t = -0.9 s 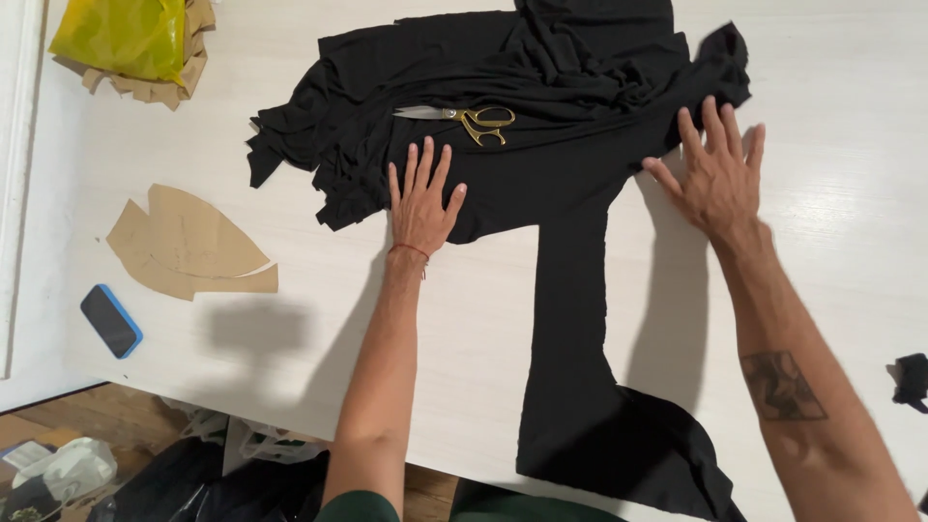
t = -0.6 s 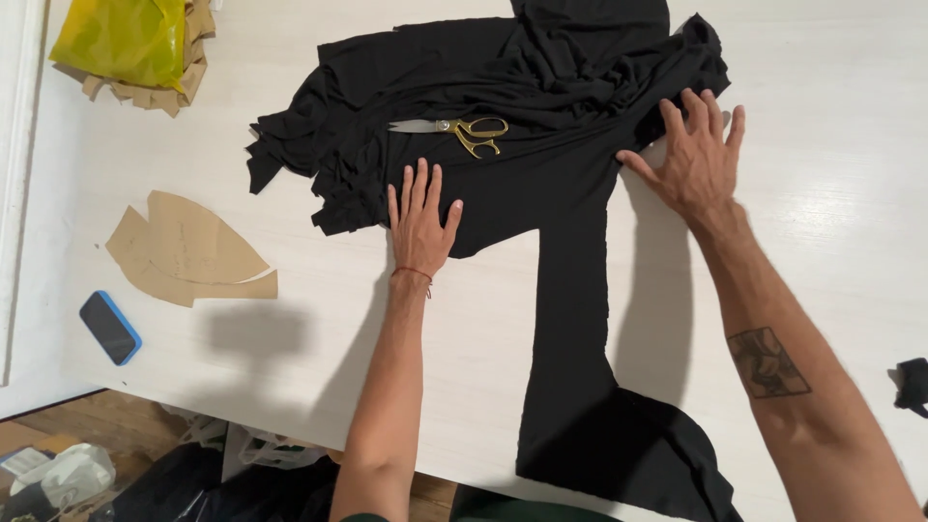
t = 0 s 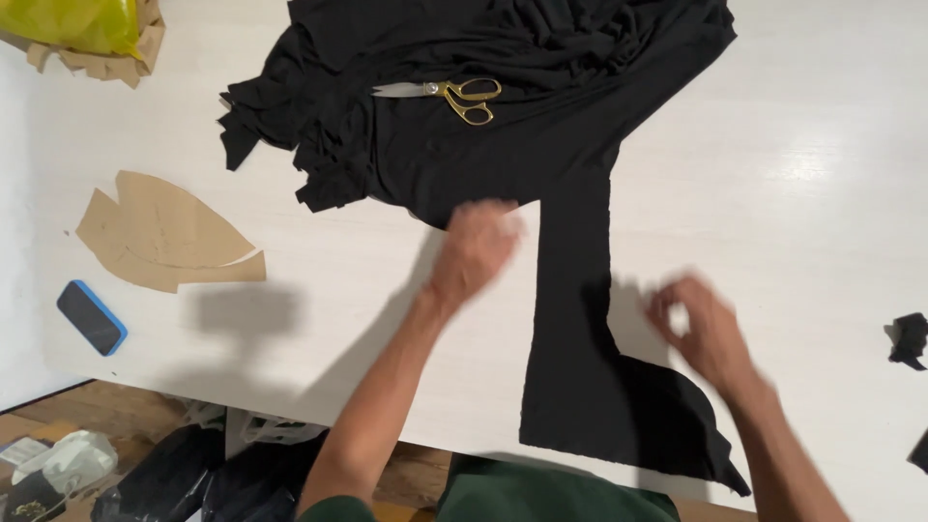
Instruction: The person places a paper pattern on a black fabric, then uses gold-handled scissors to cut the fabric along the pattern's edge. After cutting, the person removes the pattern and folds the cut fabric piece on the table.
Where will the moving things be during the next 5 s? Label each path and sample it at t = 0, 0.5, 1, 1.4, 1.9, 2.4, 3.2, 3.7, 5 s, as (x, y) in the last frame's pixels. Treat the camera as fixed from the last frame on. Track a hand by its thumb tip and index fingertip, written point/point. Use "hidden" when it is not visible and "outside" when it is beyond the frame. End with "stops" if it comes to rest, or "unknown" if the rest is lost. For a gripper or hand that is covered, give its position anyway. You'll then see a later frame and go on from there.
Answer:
black fabric: (515, 133) (517, 137) (508, 137) (516, 116) (514, 108) (516, 111) (496, 170) (495, 179) (517, 160)
left hand: (514, 231)/(518, 226) (541, 429)/(542, 427) (565, 269)/(560, 269) (560, 175)/(551, 155) (541, 148)/(536, 124) (465, 180)/(458, 143) (451, 313)/(427, 268) (519, 146)/(533, 130) (482, 56)/(478, 50)
right hand: (652, 306)/(660, 311) (676, 463)/(674, 447) (712, 272)/(707, 269) (674, 201)/(690, 168) (697, 141)/(724, 100) (549, 312)/(554, 262) (540, 438)/(544, 387) (704, 150)/(685, 116) (698, 223)/(712, 213)

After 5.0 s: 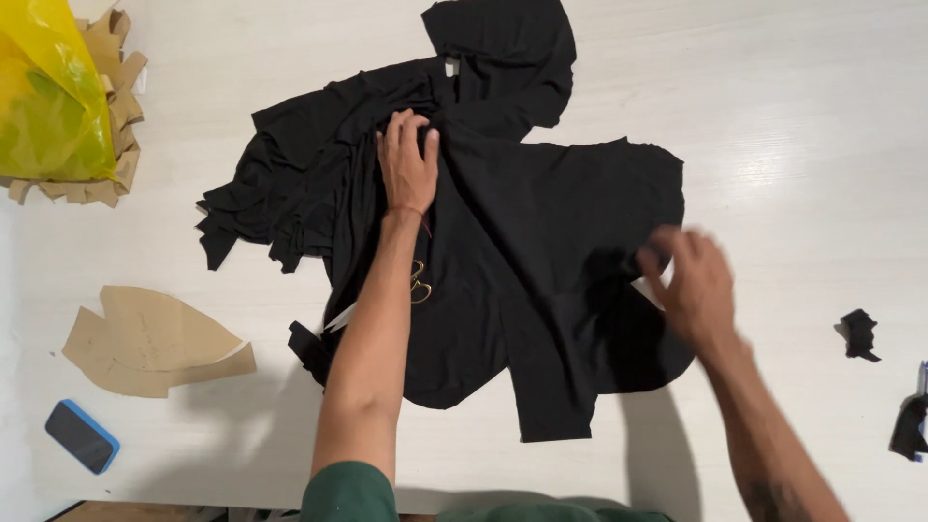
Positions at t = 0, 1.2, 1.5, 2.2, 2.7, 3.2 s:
black fabric: (478, 218) (460, 227) stops
left hand: (433, 132)/(430, 126) (562, 437)/(574, 399) (540, 460)/(559, 422) (509, 322)/(501, 323) (541, 518)/(540, 507) (503, 258)/(500, 247)
right hand: (650, 251)/(660, 241) (599, 353)/(606, 313) (598, 419)/(598, 377) (637, 333)/(642, 328) (697, 444)/(692, 443) (620, 236)/(629, 237)

